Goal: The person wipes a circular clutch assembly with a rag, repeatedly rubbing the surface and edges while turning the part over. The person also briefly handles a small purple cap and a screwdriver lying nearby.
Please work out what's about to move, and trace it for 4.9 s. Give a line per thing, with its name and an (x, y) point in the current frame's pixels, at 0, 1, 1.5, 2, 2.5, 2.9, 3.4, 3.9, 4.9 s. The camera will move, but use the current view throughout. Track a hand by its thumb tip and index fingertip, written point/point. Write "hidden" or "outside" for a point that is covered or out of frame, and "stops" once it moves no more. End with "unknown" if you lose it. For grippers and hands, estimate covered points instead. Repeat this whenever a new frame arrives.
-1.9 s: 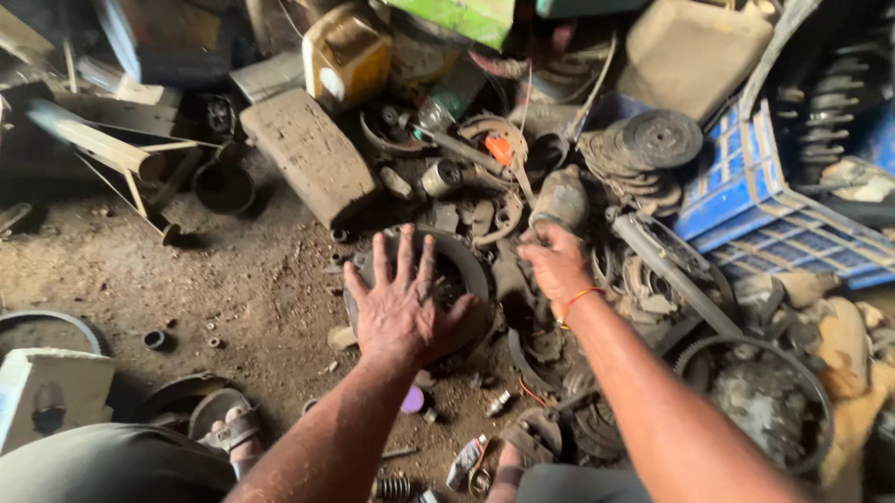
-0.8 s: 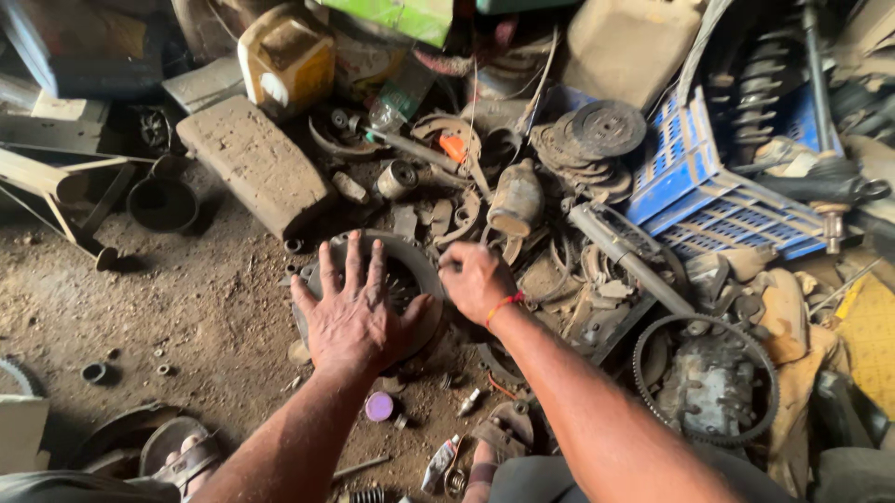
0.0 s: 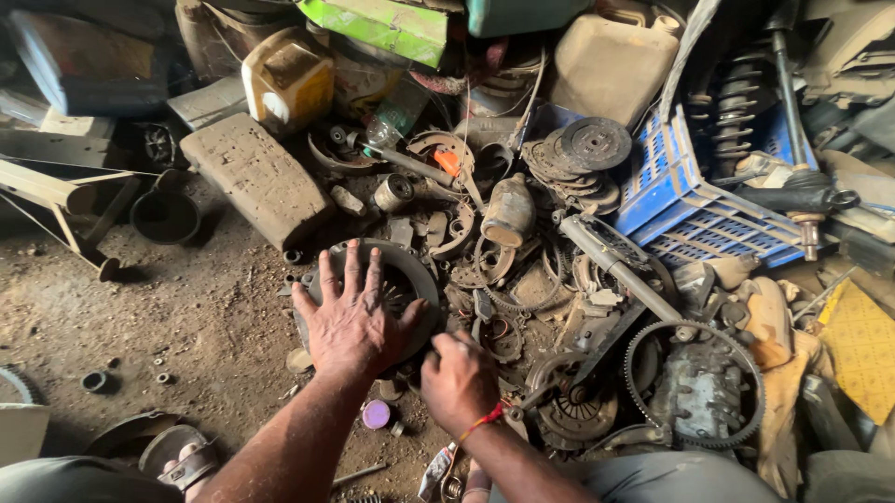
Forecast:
dirty grey-brown rag: (438, 358) (448, 283) (436, 387) (460, 300) (450, 277) (446, 334) (407, 400) (450, 384) (445, 349)
right hand: (435, 355)/(437, 352) (447, 284)/(451, 278) (436, 347)/(442, 339) (467, 278)/(478, 266) (448, 278)/(452, 267) (440, 291)/(436, 270) (433, 354)/(441, 331) (462, 301)/(456, 280) (457, 331)/(460, 311)

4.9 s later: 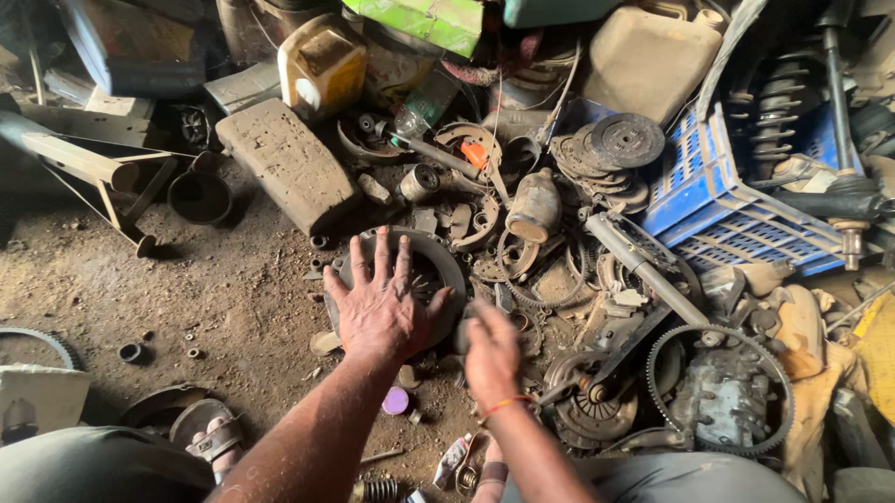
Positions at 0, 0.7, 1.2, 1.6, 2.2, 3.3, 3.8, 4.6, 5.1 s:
dirty grey-brown rag: (466, 342) (483, 345) (402, 395) (460, 361) (502, 266) (461, 338) (447, 259) hidden hidden
left hand: (447, 294)/(398, 236) (443, 292)/(396, 236) (350, 281)/(328, 233) (379, 312)/(324, 257) (416, 300)/(395, 233) (424, 302)/(396, 233) (421, 301)/(398, 232) stops
right hand: (478, 325)/(481, 305) (508, 316)/(504, 295) (440, 322)/(455, 304) (455, 320)/(449, 302) (450, 240)/(438, 225) (473, 300)/(470, 286) (441, 254)/(438, 252) (460, 327)/(462, 305) (439, 280)/(435, 257)

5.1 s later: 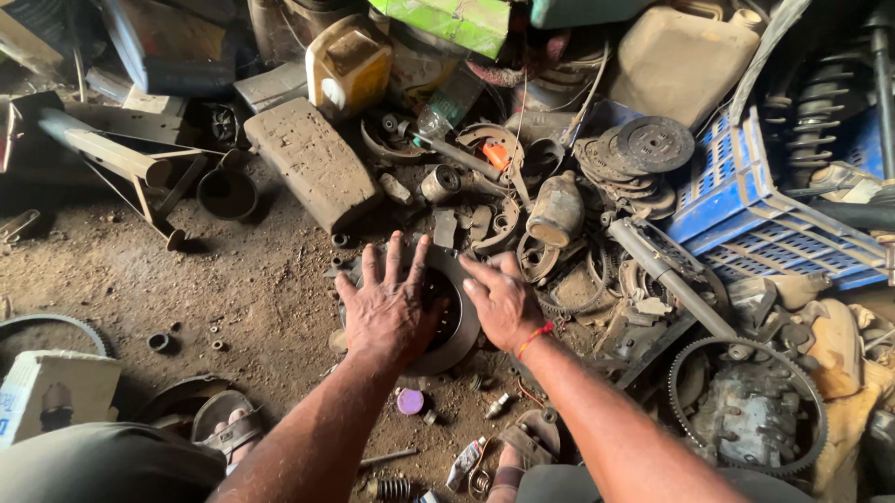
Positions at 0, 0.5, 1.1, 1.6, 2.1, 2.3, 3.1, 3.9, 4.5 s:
round metal clutch pressure plate: (414, 307) (419, 307) (410, 290) (412, 293) (415, 298) (420, 298) (420, 294) (422, 295) (417, 288)
dirty grey-brown rag: hidden (482, 417) (493, 314) (491, 296) (488, 351) (522, 345) (448, 392) (457, 395) (476, 365)
left hand: (448, 304)/(423, 236) (455, 299)/(415, 232) (458, 302)/(434, 239) (468, 292)/(442, 234) (475, 294)/(449, 238) (480, 296)/(457, 238) (477, 290)/(454, 235) (480, 288)/(453, 233) (474, 280)/(446, 231)
right hand: (469, 287)/(465, 263) (497, 362)/(500, 350) (478, 306)/(482, 296) (483, 285)/(486, 276) (496, 304)/(492, 297) (520, 284)/(510, 280) (480, 352)/(484, 334) (486, 344)/(489, 325) (501, 310)/(497, 299)

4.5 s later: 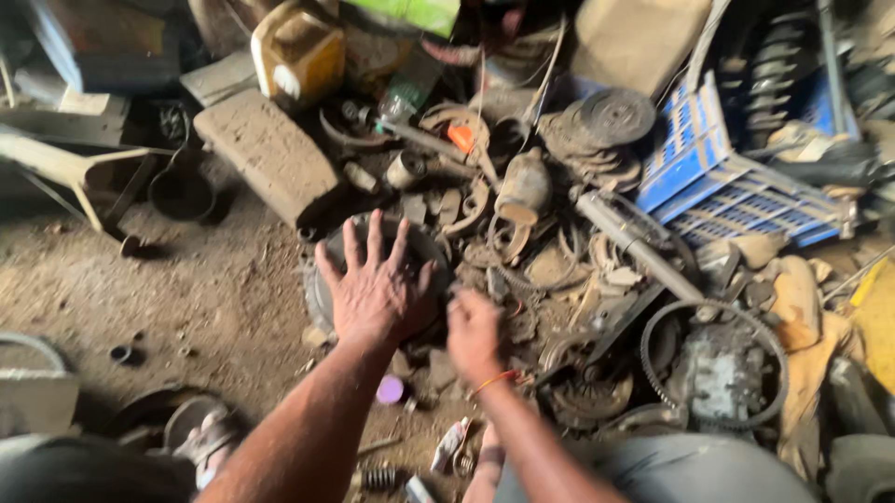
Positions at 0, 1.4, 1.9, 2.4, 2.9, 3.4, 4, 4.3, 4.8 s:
dirty grey-brown rag: (445, 356) (463, 324) (458, 270) (430, 362) (456, 335) (389, 392) (437, 277) (443, 266) (381, 298)
left hand: (434, 270)/(403, 222) (417, 284)/(393, 219) (416, 287)/(387, 225) (418, 285)/(389, 222) (413, 280)/(384, 221) (377, 277)/(381, 221) (311, 281)/(293, 273) (313, 273)/(299, 268) (264, 279)/(309, 270)
right hand: (466, 299)/(462, 289) (481, 280)/(485, 275) (448, 264)/(446, 259) (447, 321)/(448, 307) (486, 275)/(480, 260) (395, 408)/(387, 379) (444, 269)/(458, 228) (396, 272)/(426, 225) (309, 342)/(288, 302)

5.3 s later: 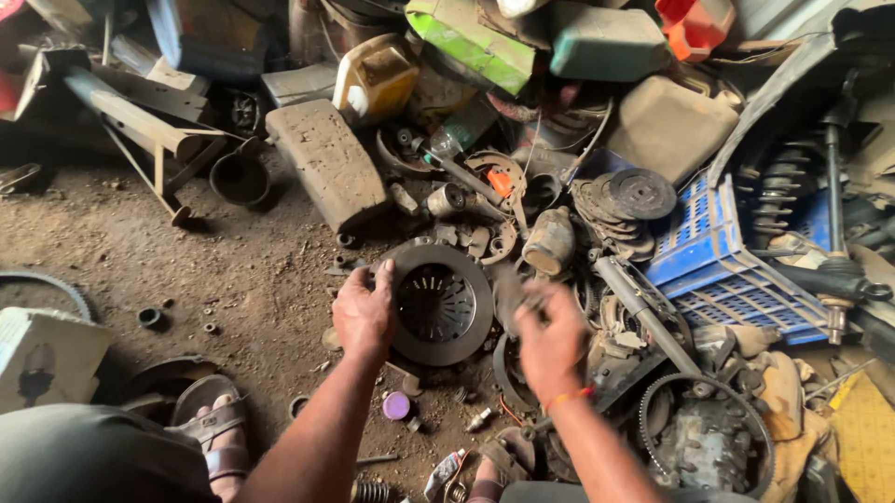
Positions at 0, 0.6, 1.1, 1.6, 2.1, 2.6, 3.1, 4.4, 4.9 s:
round metal clutch pressure plate: (432, 303) (433, 305) (432, 301) (436, 304) (426, 312) (437, 307) (435, 306) (452, 297) (460, 293)
dirty grey-brown rag: (517, 300) (465, 307) (456, 285) (444, 271) (422, 324) (432, 281) (448, 298) (557, 313) (529, 345)
left hand: (389, 262)/(367, 270) (400, 265)/(375, 278) (399, 261)/(376, 274) (400, 263)/(376, 273) (386, 269)/(364, 279) (396, 265)/(371, 271) (404, 262)/(380, 279) (385, 341)/(369, 301) (411, 313)/(367, 285)
right hand: (520, 309)/(522, 287) (400, 315)/(400, 324) (448, 329)/(442, 309) (439, 320)/(423, 294) (429, 335)/(417, 329) (423, 317)/(415, 307) (472, 298)/(464, 299) (564, 286)/(553, 287) (528, 309)/(525, 301)

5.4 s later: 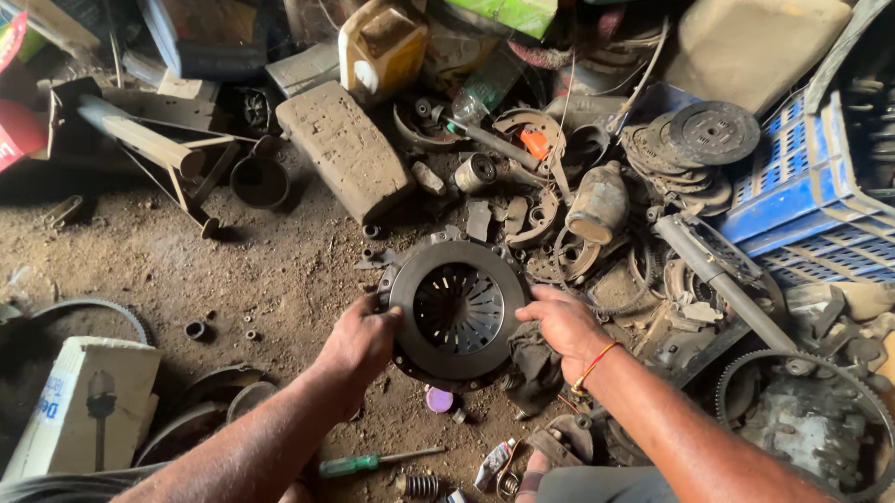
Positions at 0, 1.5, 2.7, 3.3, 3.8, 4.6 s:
round metal clutch pressure plate: (457, 309) (460, 303) (468, 301) (457, 297) (458, 298) (465, 287)
left hand: (392, 312)/(390, 308) (403, 285)/(398, 273) (404, 294)/(398, 285) (404, 291)/(390, 283) (403, 303)/(390, 286) (411, 287)/(386, 263)
right hand: (523, 312)/(529, 289) (513, 321)/(514, 313) (527, 306)/(528, 315) (510, 313)/(514, 325) (507, 319)/(519, 326) (511, 321)/(507, 328)

